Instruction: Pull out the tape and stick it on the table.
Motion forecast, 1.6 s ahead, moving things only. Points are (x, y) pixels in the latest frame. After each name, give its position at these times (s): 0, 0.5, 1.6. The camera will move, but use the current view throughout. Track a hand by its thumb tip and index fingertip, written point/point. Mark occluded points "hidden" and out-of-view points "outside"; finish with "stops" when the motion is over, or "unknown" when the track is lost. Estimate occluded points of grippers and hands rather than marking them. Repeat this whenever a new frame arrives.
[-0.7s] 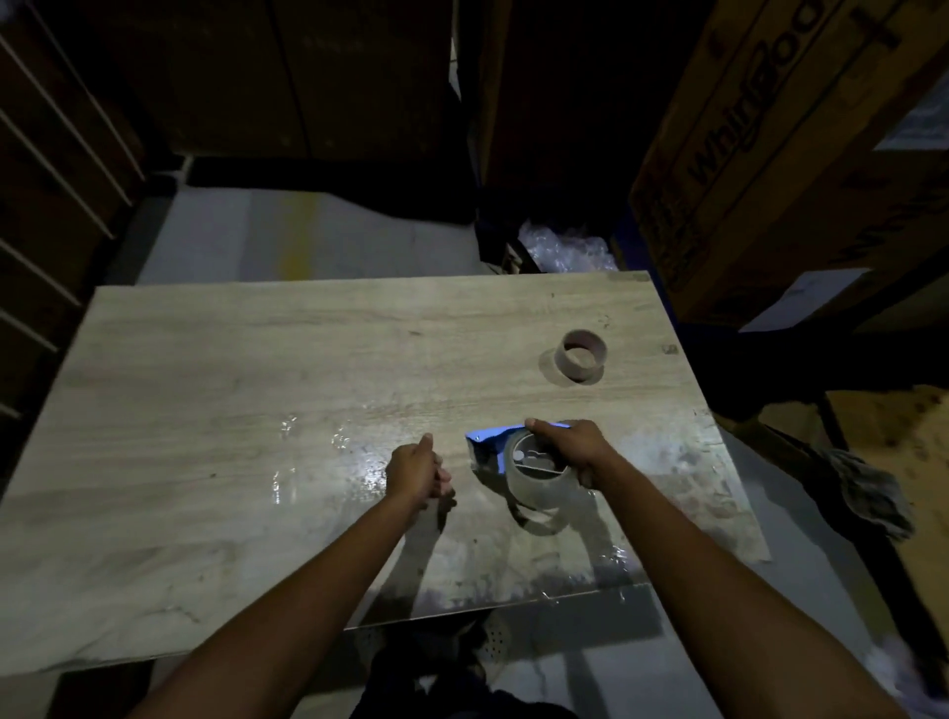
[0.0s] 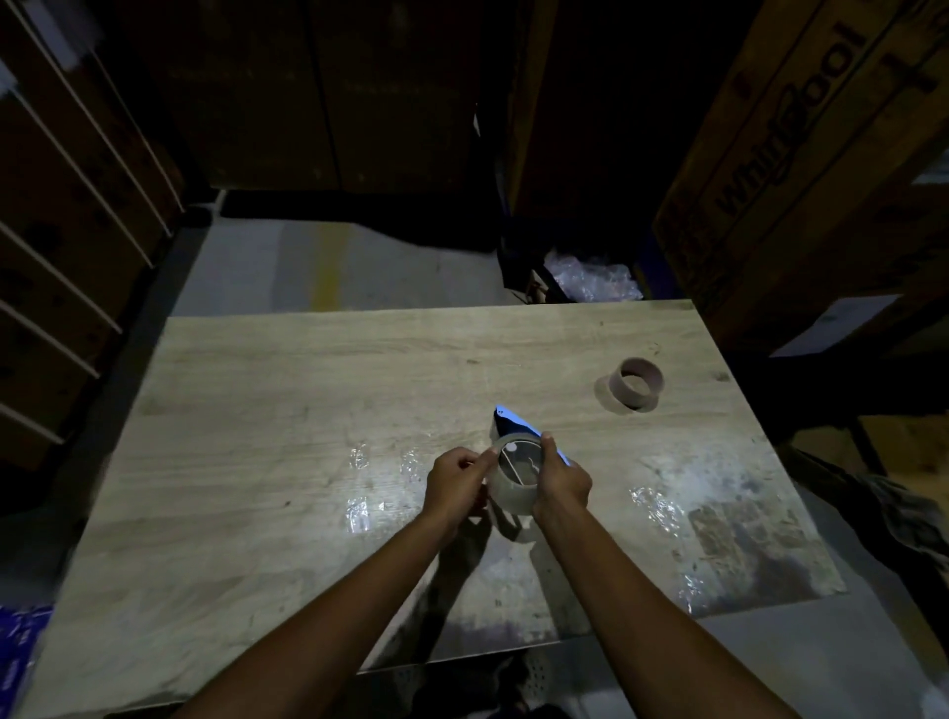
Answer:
blue tape dispenser with clear tape roll: (519, 461) (499, 457) (498, 451)
left hand: (496, 447)/(490, 469) (482, 453)/(474, 452) (477, 439)/(475, 435)
right hand: (539, 430)/(536, 455) (528, 441)/(521, 455) (529, 448)/(520, 442)

